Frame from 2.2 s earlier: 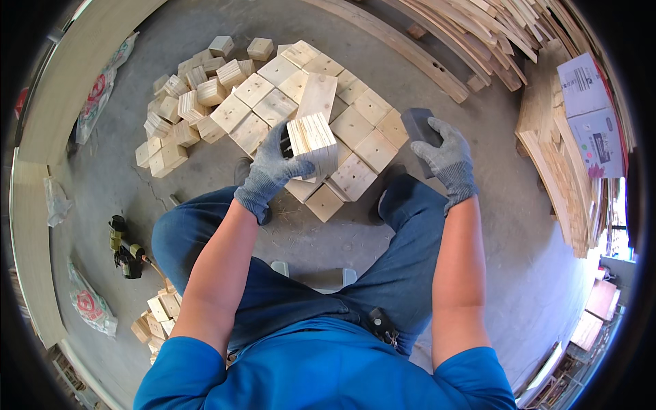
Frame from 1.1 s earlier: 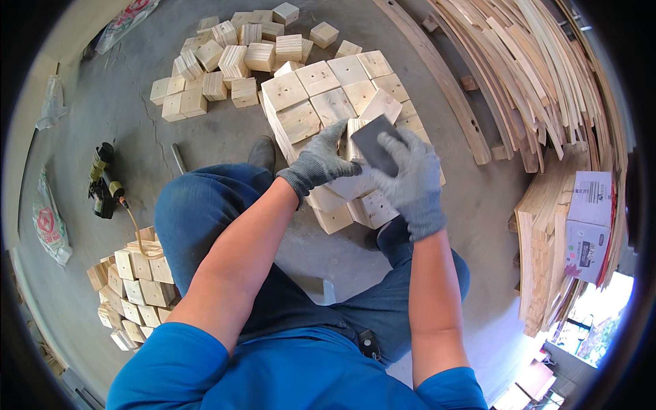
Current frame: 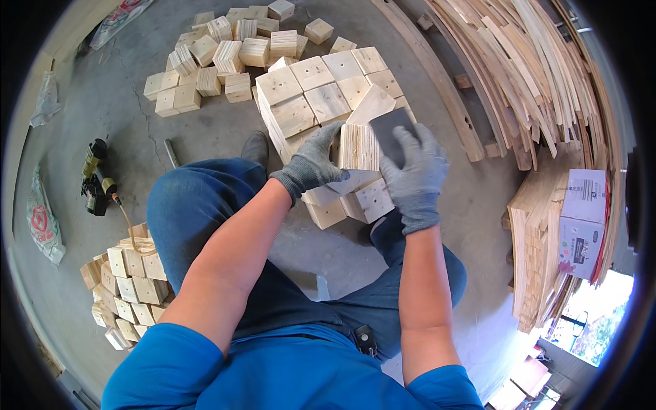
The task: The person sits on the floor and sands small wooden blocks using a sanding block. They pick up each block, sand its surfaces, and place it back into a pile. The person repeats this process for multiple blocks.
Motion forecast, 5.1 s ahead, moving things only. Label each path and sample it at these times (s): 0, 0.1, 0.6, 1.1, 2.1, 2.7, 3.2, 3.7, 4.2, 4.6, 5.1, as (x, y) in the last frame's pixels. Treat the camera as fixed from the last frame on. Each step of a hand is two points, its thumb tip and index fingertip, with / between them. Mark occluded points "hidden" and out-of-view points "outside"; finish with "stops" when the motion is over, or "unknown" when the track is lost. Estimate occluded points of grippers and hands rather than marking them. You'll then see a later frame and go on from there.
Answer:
wooden block with striped end grain: (359, 148) (360, 148) (362, 149) (359, 141) (361, 149) (364, 126) (360, 145) (355, 143) (351, 152) (362, 145) (346, 152)
dark gray sanding block: (395, 137) (402, 136) (408, 167) (368, 175) (420, 160) (426, 195) (406, 178) (365, 174) (372, 110) (365, 180) (367, 128)
left hand: (348, 174)/(344, 125) (348, 176)/(343, 125) (347, 175)/(343, 126) (345, 173)/(342, 126) (350, 178)/(344, 125) (368, 146)/(346, 114) (350, 176)/(343, 126) (348, 177)/(343, 129) (350, 176)/(344, 129) stops
right hand: (386, 163)/(396, 133) (391, 162)/(403, 132) (395, 185)/(412, 161) (355, 194)/(373, 167) (406, 175)/(431, 155) (412, 206)/(439, 192) (391, 193)/(419, 174) (351, 195)/(372, 167) (361, 127)/(377, 103) (351, 199)/(369, 169) (354, 145)/(370, 119)

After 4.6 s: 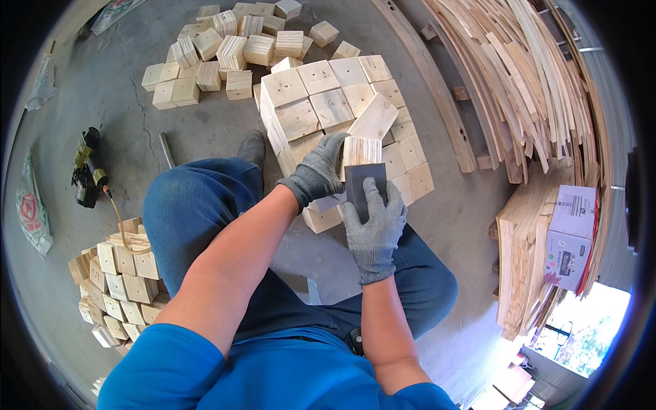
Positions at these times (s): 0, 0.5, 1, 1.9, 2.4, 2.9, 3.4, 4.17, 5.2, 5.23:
wooden block with striped end grain: (362, 153) (346, 159) (348, 159) (352, 158) (357, 158) (358, 158) (361, 156) (353, 158) (363, 153) (362, 155)
dark gray sanding block: (366, 189) (370, 137) (360, 155) (383, 155) (384, 178) (390, 129) (380, 194) (379, 166) (372, 191) (371, 195)
right hand: (350, 206)/(370, 178) (356, 153)/(374, 128) (346, 171)/(365, 144) (368, 167)/(388, 145) (368, 192)/(389, 169) (379, 143)/(397, 124) (365, 210)/(387, 186) (365, 181)/(386, 156) (357, 207)/(376, 180) (356, 213)/(375, 187)

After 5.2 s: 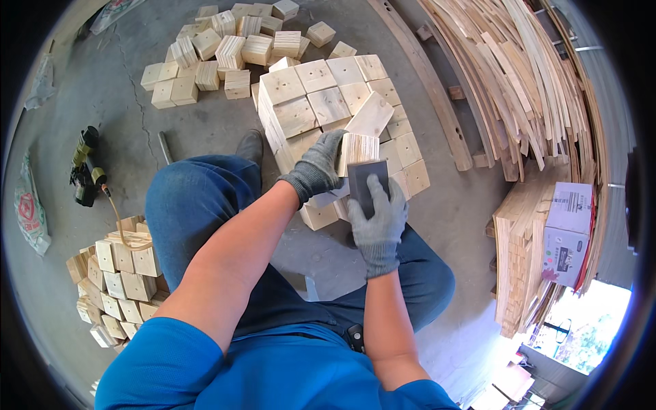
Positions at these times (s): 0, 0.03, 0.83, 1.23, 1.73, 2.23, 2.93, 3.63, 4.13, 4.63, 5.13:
wooden block with striped end grain: (360, 151) (359, 152) (356, 156) (355, 156) (359, 158) (358, 157) (364, 166) (375, 174) (352, 162) (366, 173) (356, 149)
dark gray sanding block: (369, 187) (368, 191) (385, 175) (388, 156) (397, 141) (384, 133) (394, 187) (393, 198) (376, 186) (410, 201) (413, 216)
left hand: (346, 176)/(346, 133) (346, 176)/(346, 133) (345, 178)/(347, 135) (344, 179)/(345, 134) (351, 178)/(348, 136) (350, 176)/(347, 135) (349, 182)/(352, 137) (361, 196)/(363, 145) (335, 184)/(343, 130) (352, 186)/(368, 162) (357, 176)/(356, 172)
right hand: (354, 202)/(373, 176) (353, 208)/(372, 183) (372, 188)/(393, 165) (380, 173)/(395, 148) (395, 144)/(401, 123) (382, 132)/(385, 116) (391, 191)/(402, 174) (386, 207)/(401, 191) (368, 198)/(381, 182) (402, 211)/(420, 196) (405, 228)/(423, 212)

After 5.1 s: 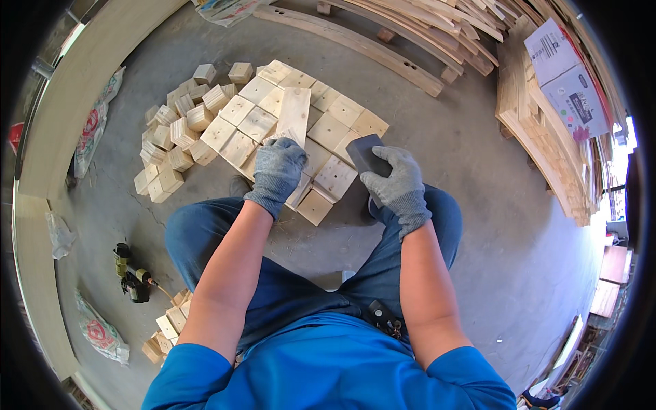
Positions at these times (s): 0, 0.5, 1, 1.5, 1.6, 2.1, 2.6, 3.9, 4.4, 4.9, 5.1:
wooden block with striped end grain: (279, 141) (291, 165) (287, 155) (287, 155) (287, 155) (287, 155) (287, 155) (280, 156) (287, 152) stops
dark gray sanding block: (369, 161) (363, 162) (352, 163) (355, 161) (353, 160) (355, 165) (354, 163) (298, 141) (323, 163) (312, 123) (307, 124)
left hand: (303, 160)/(301, 158) (277, 140)/(275, 141) (277, 140)/(274, 139) (265, 139)/(267, 141) (287, 165)/(286, 164) (313, 238)/(319, 223) (294, 225)/(295, 212) (301, 178)/(276, 142) (304, 177)/(280, 140) stops
right hand: (367, 176)/(377, 152) (359, 179)/(368, 154) (350, 179)/(359, 155) (352, 177)/(362, 153) (352, 176)/(362, 152) (354, 178)/(363, 155) (350, 176)/(360, 152) (298, 160)/(299, 132) (318, 165)/(329, 146) (311, 119)/(314, 109) (302, 123)/(310, 110)

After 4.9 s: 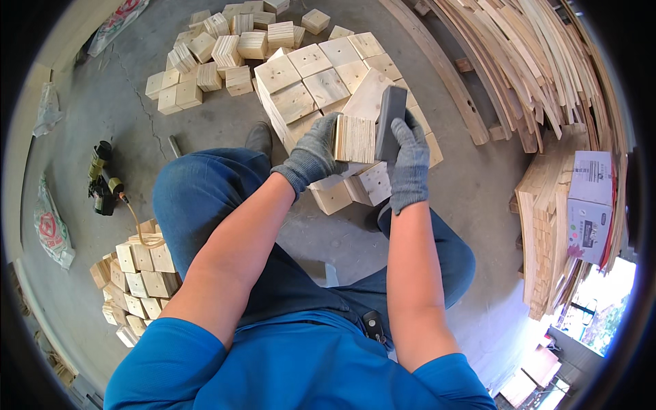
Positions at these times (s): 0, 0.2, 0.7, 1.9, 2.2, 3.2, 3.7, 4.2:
dark gray sanding block: (391, 123) (386, 122) (377, 171) (365, 101) (366, 138) (371, 132) (366, 148) (411, 121)
right hand: (395, 121)/(396, 110) (386, 120)/(394, 109) (365, 191)/(380, 164) (356, 118)/(368, 95) (356, 159)/(370, 130) (366, 151)/(378, 123) (362, 171)/(370, 142) (405, 130)/(417, 106)

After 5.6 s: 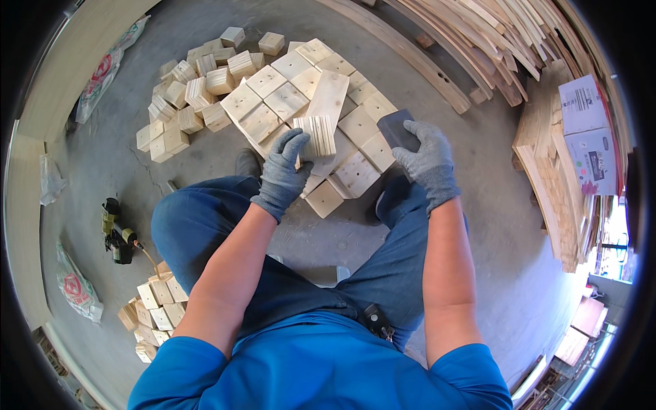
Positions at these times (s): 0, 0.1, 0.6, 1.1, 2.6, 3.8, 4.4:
wooden block with striped end grain: (316, 137) (316, 142) (313, 139) (314, 147) (323, 242) (339, 227) (336, 221)
dark gray sanding block: (400, 136) (396, 136) (333, 164) (320, 119) (458, 177) (453, 181) (447, 181)
left hand: (308, 165)/(306, 135) (308, 169)/(306, 133) (321, 169)/(293, 121) (319, 169)/(298, 127) (314, 266)/(310, 233) (329, 244)/(326, 205) (329, 234)/(332, 198)
right hand: (398, 151)/(408, 125) (394, 152)/(403, 125) (333, 190)/(338, 156) (322, 136)/(324, 109) (450, 187)/(467, 168) (446, 192)/(464, 169) (441, 197)/(457, 171)

